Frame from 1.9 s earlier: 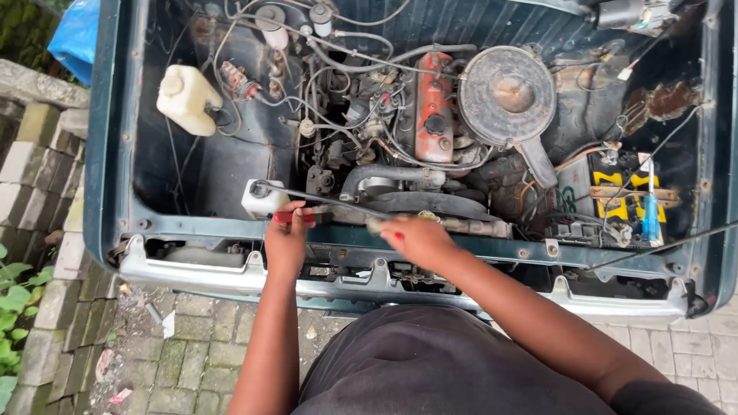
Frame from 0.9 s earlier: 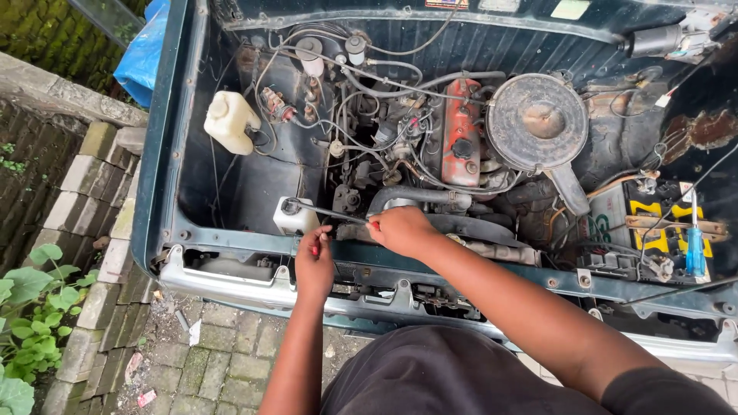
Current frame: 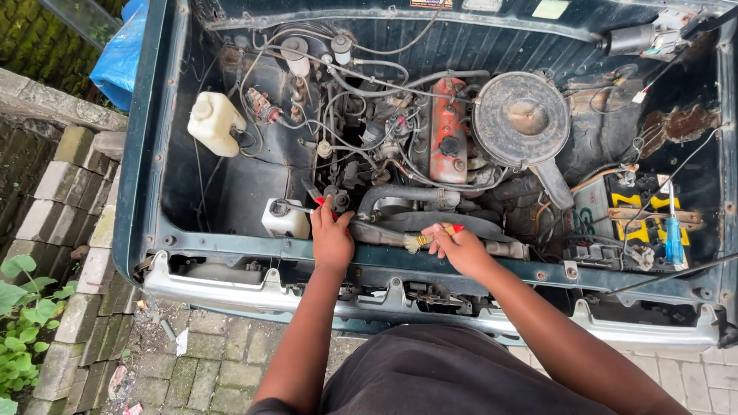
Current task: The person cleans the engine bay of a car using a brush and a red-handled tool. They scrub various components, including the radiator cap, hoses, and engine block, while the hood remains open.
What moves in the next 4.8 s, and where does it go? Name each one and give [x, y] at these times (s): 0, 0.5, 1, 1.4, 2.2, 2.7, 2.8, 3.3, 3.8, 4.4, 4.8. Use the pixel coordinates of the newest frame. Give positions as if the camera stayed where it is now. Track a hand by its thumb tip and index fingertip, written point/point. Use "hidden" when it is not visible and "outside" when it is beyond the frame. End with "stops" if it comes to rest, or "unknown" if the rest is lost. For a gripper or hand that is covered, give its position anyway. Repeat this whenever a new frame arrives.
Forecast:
wooden paintbrush with pale bristles and red tip: [431, 236] [383, 198] [375, 210] [387, 207] [414, 213] [482, 234] [506, 236] [495, 258] [493, 268] [491, 316] [540, 312]
red-handled tool with dark tip: [322, 202] [323, 198] [324, 200] [325, 200] [326, 200] [329, 199] [327, 200] [331, 200] [333, 199] [387, 252] [429, 301]
left hand: [344, 232]/[349, 215] [346, 228]/[346, 224] [346, 231]/[345, 228] [346, 233]/[345, 229] [346, 231]/[346, 226] [347, 230]/[348, 222] [346, 229]/[348, 222] [345, 228]/[350, 221] [347, 227]/[353, 218] [388, 265]/[403, 258] [425, 306]/[434, 294]
right hand: [439, 228]/[427, 234] [394, 195]/[379, 194] [376, 207]/[376, 216] [383, 201]/[393, 220] [415, 209]/[416, 218] [486, 230]/[472, 231] [513, 240]/[502, 243] [498, 260]/[489, 258] [503, 273]/[486, 266] [492, 322]/[480, 305] [536, 320]/[531, 300]

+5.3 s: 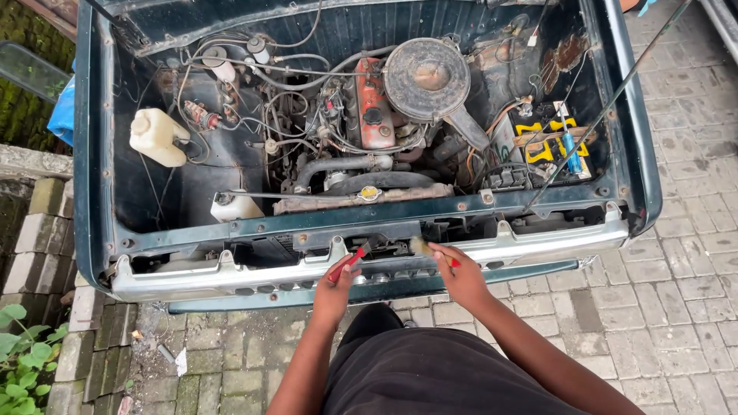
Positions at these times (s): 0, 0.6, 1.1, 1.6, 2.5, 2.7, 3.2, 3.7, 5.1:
wooden paintbrush with pale bristles and red tip: [435, 254] [387, 234] [329, 216] [276, 220] [266, 203] [253, 208] [200, 178] [214, 174] [206, 214]
red-handled tool with dark tip: [352, 261] [309, 230] [241, 223] [216, 213] [169, 188] [181, 188] [198, 191] [192, 192] [190, 197]
left hand: [344, 267]/[350, 254] [297, 235]/[309, 228] [228, 229]/[242, 221] [208, 222]/[224, 213] [173, 199]/[180, 188] [190, 205]/[194, 192] [205, 208]/[210, 196] stops
right hand: [438, 253]/[429, 245] [393, 233]/[382, 230] [321, 219]/[326, 218] [277, 225]/[269, 217] [262, 209]/[263, 199] [257, 209]/[252, 206] [198, 176]/[201, 177] [212, 170]/[219, 177] [209, 218]/[209, 215]

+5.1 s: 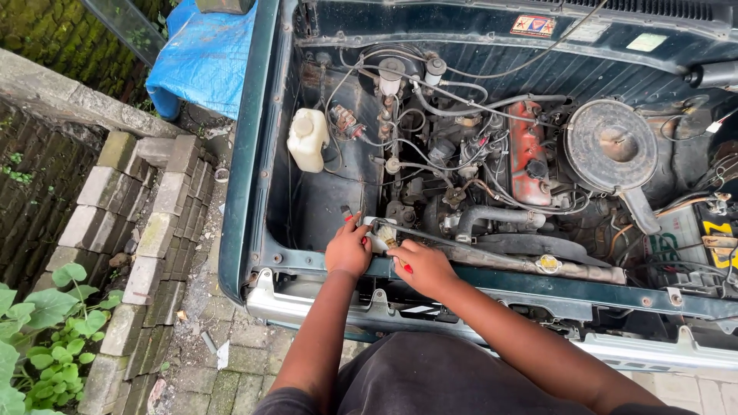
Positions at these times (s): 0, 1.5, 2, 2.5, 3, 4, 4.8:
wooden paintbrush with pale bristles and red tip: [391, 255] [387, 239] [381, 251] [396, 254] [395, 245] [389, 261] [412, 248]
right hand: [395, 261]/[392, 256] [390, 264]/[394, 265] [385, 271]/[392, 274] [401, 263]/[396, 268] [399, 261]/[396, 262] [386, 270]/[384, 272] [409, 258]/[408, 261]

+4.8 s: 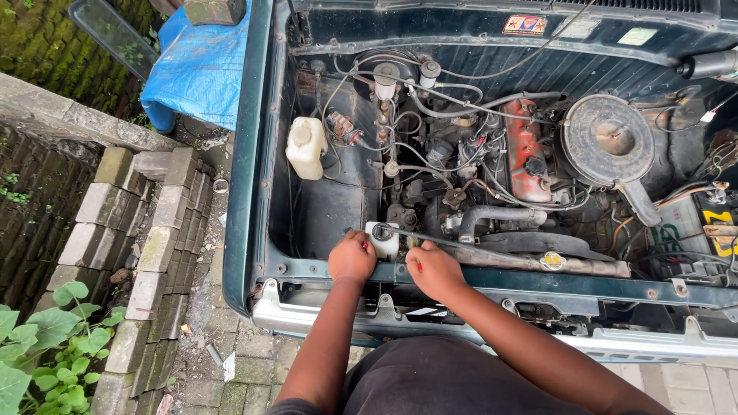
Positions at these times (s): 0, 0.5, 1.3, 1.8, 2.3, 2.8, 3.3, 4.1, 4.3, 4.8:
wooden paintbrush with pale bristles and red tip: [415, 252] [417, 254] [396, 266] [404, 265] [415, 252] [479, 262] [443, 261] [488, 280] [515, 283] [608, 308]
right hand: [413, 262]/[412, 266] [415, 264]/[412, 265] [398, 272]/[391, 274] [407, 276]/[400, 279] [421, 261]/[405, 261] [483, 273]/[470, 267] [445, 272]/[435, 267] [490, 294]/[477, 286] [515, 298]/[503, 287] [606, 324]/[591, 305]

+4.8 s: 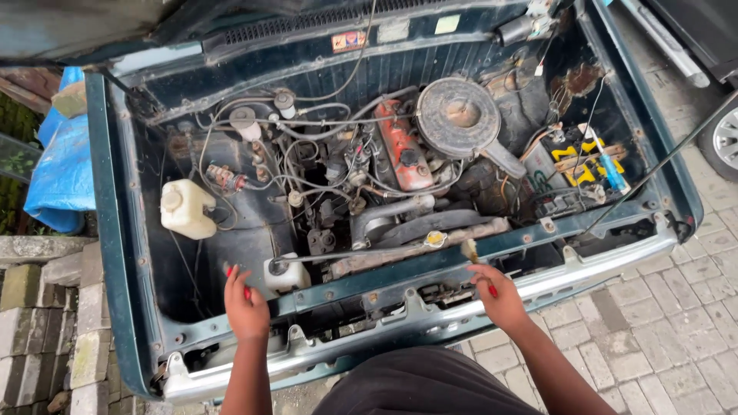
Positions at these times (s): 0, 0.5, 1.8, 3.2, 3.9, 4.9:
wooden paintbrush with pale bristles and red tip: [481, 269] [467, 253] [461, 237] [441, 253] [674, 63] [400, 257]
red-handled tool with dark tip: [238, 281] [411, 259] [405, 254] [392, 265] [397, 284] [321, 303]
left hand: [248, 289]/[250, 272] [411, 262]/[418, 248] [393, 253]/[404, 246] [388, 261]/[395, 247] [393, 282]/[401, 269] [310, 300]/[321, 286]
right hand: [483, 283]/[468, 270] [467, 253]/[458, 245] [468, 235]/[455, 244] [447, 250]/[439, 251] [691, 108]/[694, 33] [402, 258]/[406, 266]

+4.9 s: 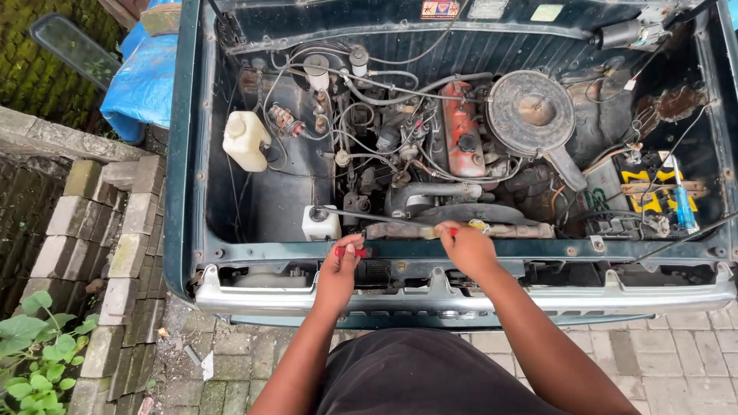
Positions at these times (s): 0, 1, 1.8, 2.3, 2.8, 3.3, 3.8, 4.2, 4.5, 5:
wooden paintbrush with pale bristles and red tip: [439, 232] [481, 229] [545, 230] [579, 223] [590, 217] [554, 202] [535, 195] [525, 193] [507, 189] [523, 198]
red-handled tool with dark tip: [356, 252] [350, 237] [443, 219] [466, 209] stops
left hand: [348, 247]/[360, 237] [336, 233]/[352, 225] [451, 235]/[462, 228] [481, 232]/[479, 215] stops
right hand: [442, 232]/[442, 242] [482, 236]/[476, 224] [546, 233]/[537, 225] [588, 215]/[571, 230] [605, 216]/[584, 218] [559, 197]/[558, 211] [543, 185]/[532, 202] [538, 185]/[536, 207] [514, 185]/[514, 202] [523, 195]/[532, 212]

